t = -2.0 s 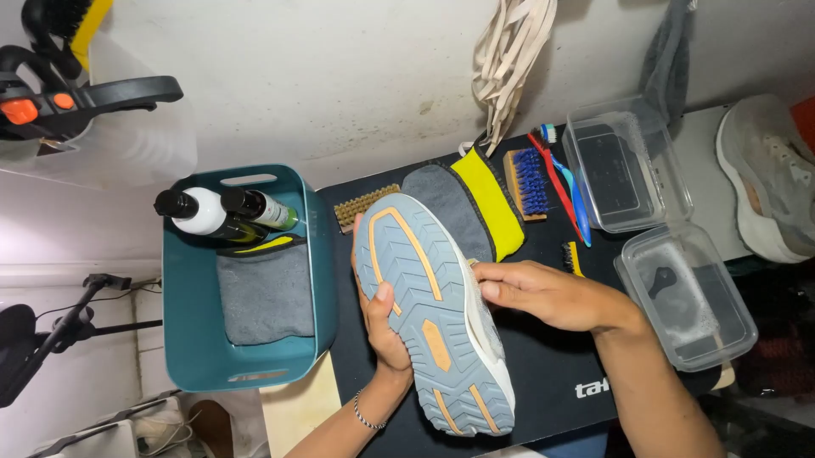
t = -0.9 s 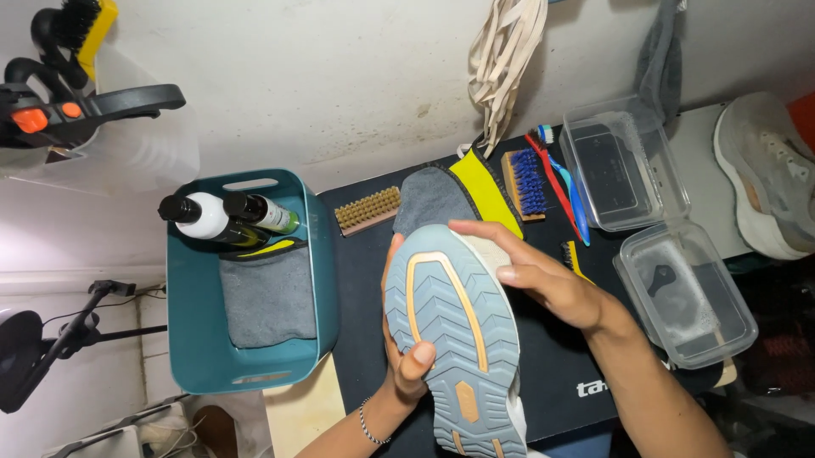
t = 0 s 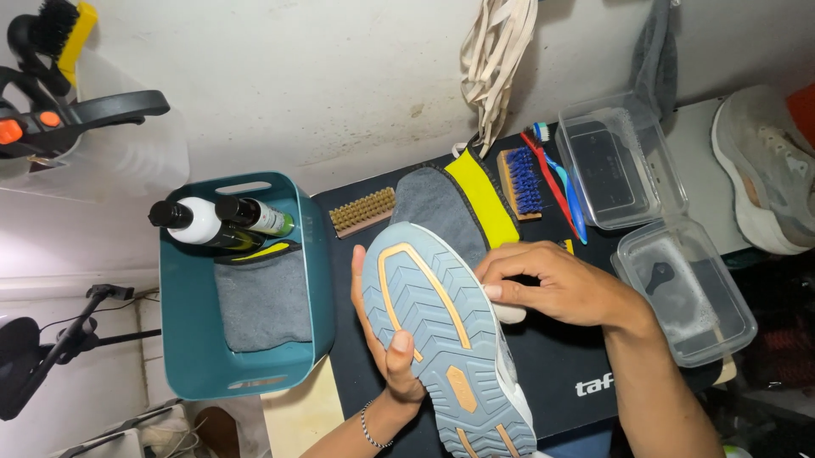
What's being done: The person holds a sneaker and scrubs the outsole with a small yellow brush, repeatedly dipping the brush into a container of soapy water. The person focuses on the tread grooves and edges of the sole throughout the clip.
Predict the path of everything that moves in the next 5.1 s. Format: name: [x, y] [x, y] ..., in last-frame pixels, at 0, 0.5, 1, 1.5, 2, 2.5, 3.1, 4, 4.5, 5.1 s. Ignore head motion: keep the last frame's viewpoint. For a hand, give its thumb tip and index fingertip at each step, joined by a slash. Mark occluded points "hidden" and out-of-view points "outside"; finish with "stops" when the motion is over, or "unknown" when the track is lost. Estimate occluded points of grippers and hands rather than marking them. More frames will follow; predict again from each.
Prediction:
sneaker with blue-grey and orange sole: [448, 354] [441, 330] [445, 333] [428, 350] [466, 357] [483, 362] [475, 382] [458, 370] [474, 360] [489, 351]
small yellow brush: [568, 248] [568, 248] [568, 248] [568, 248] [568, 314] [577, 363] [598, 383] [579, 347] [716, 310] [739, 301]
left hand: [400, 332]/[354, 253] [430, 270]/[417, 213] [448, 273]/[436, 218] [447, 305]/[456, 236] [477, 293]/[463, 232] [522, 264]/[504, 234] [557, 323]/[544, 267] [478, 405]/[458, 321] [504, 384]/[472, 316] [523, 370]/[483, 310]
right hand: [484, 292]/[479, 308] [495, 294]/[487, 318] [531, 244]/[529, 234] [569, 288]/[575, 249] [556, 314]/[550, 293] [565, 327]/[549, 323] [588, 357]/[573, 349] [559, 356]/[553, 316] [712, 323]/[707, 299] [728, 311]/[724, 289]

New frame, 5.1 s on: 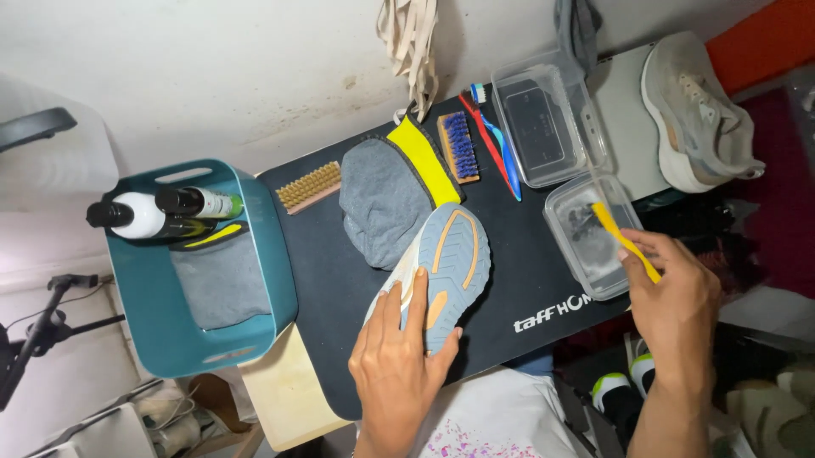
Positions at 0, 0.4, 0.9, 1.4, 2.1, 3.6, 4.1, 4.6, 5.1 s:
sneaker with blue-grey and orange sole: [427, 309] [432, 301] [436, 296] [433, 299] [440, 295] [448, 297] [447, 295] [445, 292] [439, 293]
small yellow brush: [629, 247] [641, 259] [516, 297] [522, 274] [522, 308] [510, 302] [515, 308] [519, 309] [528, 303]
left hand: [456, 321]/[420, 275] [457, 313]/[430, 269] [461, 306]/[432, 263] [453, 313]/[427, 266] [466, 310]/[438, 269] [462, 318]/[444, 267] [467, 319]/[460, 245] [457, 308]/[458, 245] [445, 308]/[450, 240]
right hand: [626, 254]/[624, 235] [636, 259]/[638, 247] [505, 298]/[504, 292] [513, 275]/[512, 274] [509, 306]/[510, 301] [498, 298]/[499, 292] [501, 305]/[503, 303] [511, 309]/[510, 308] [522, 304]/[525, 304]

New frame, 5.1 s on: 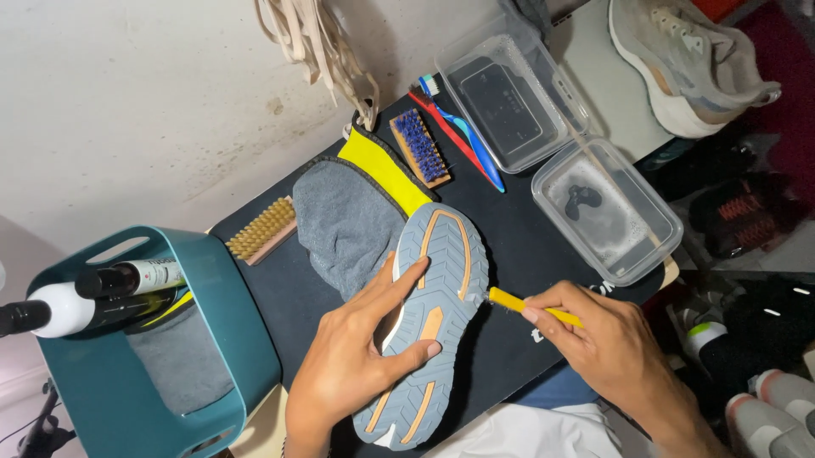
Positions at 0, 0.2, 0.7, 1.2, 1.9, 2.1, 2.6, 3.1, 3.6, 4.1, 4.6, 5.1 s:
sneaker with blue-grey and orange sole: [427, 326] [426, 325] [423, 326] [420, 327] [410, 346] [412, 349] [413, 351] [411, 350] [407, 347] [407, 351] [404, 360] [406, 359]
small yellow brush: [541, 312] [509, 313] [512, 307] [511, 321] [512, 320] [514, 287] [508, 331] [505, 291] [541, 302] [621, 254] [534, 299] [518, 301]
left hand: [437, 344]/[427, 258] [437, 341]/[425, 257] [436, 341]/[423, 257] [432, 344]/[420, 257] [421, 368]/[417, 279] [423, 367]/[418, 281] [423, 368]/[421, 281] [423, 371]/[419, 282] [417, 368]/[414, 280] [414, 369]/[413, 282] [413, 383]/[414, 292] [414, 382]/[418, 293]
right hand: [534, 315]/[537, 313] [501, 316]/[502, 312] [501, 312]/[506, 310] [498, 327]/[503, 321] [503, 322]/[503, 323] [502, 293]/[509, 287] [500, 334]/[499, 331] [509, 295]/[510, 297] [527, 309]/[528, 290] [587, 264]/[605, 255] [488, 308]/[498, 308] [468, 313]/[479, 320]

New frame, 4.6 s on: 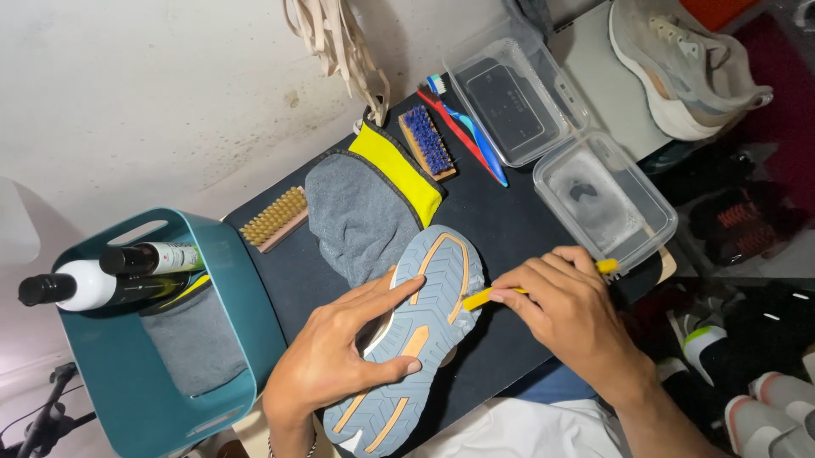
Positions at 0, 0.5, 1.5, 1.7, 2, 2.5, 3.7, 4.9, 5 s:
small yellow brush: [535, 285] [520, 286] [524, 296] [520, 318] [512, 321] [526, 321] [521, 336] [515, 333] [528, 329]
left hand: [419, 363]/[421, 279] [420, 363]/[424, 279] [418, 364]/[422, 283] [417, 364]/[419, 280] [419, 354]/[418, 277] [429, 351]/[430, 286] [419, 325]/[427, 283] stops
right hand: [491, 294]/[501, 294] [472, 298]/[482, 304] [507, 297]/[513, 292] [500, 319]/[507, 313] [498, 319]/[496, 311] [512, 322]/[518, 317] [509, 338]/[512, 338] [506, 336]/[504, 331] [520, 330]/[516, 327]

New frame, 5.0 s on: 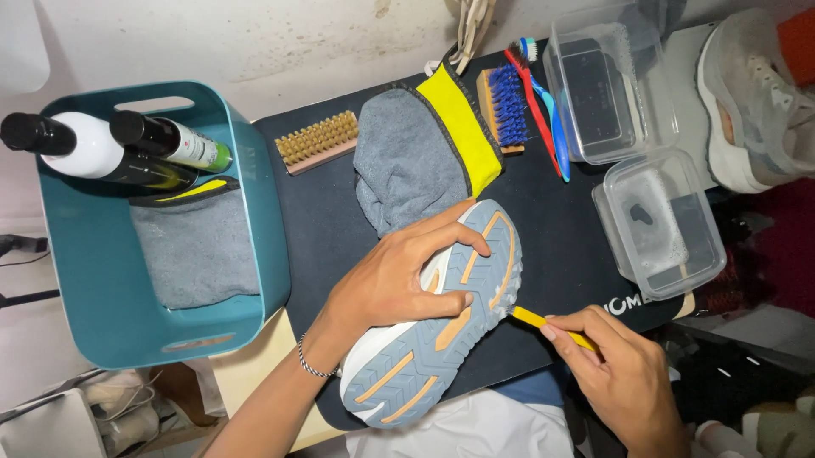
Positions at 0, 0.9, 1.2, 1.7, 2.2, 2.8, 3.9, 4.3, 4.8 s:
small yellow brush: [562, 332] [559, 340] [536, 340] [536, 342] [550, 325] [543, 306] [545, 311] [549, 313] [558, 318]
left hand: [464, 297]/[484, 257] [461, 292]/[479, 253] [458, 289]/[472, 250] [451, 283]/[468, 246] [458, 288]/[472, 251] [450, 283]/[467, 247] [456, 291]/[472, 257] stops
right hand: [553, 332]/[548, 327] [544, 336]/[544, 332] [524, 337]/[522, 332] [526, 340]/[527, 337] [540, 326]/[541, 326] [551, 309]/[546, 312] [537, 312]/[534, 310] [541, 314]/[538, 310] [552, 319]/[550, 318]

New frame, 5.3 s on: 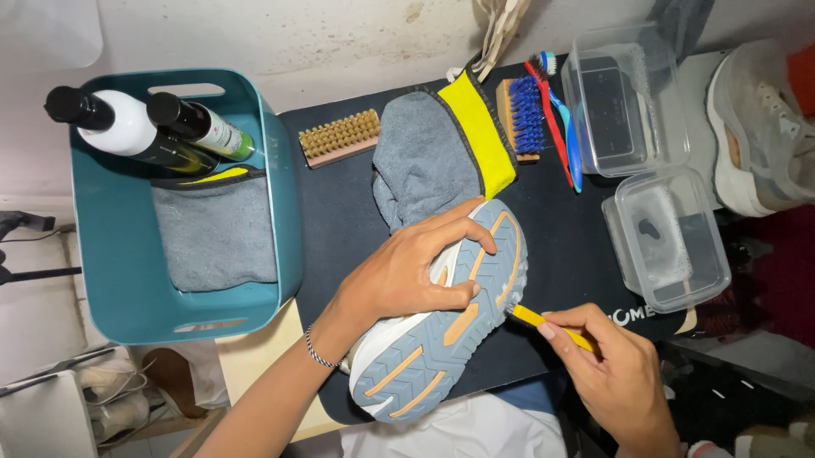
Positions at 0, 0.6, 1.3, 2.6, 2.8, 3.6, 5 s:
sneaker with blue-grey and orange sole: [443, 317] [446, 315] [452, 309] [460, 312] [465, 316] [467, 313] [458, 309]
small yellow brush: [558, 331] [560, 332] [554, 320] [561, 315] [587, 322] [582, 317] [583, 305]
right hand: [549, 330]/[548, 325] [548, 333]/[552, 330] [542, 315]/[540, 319] [547, 314]/[548, 313] [568, 313]/[567, 316] [545, 317]/[551, 318] [552, 299]/[551, 296]

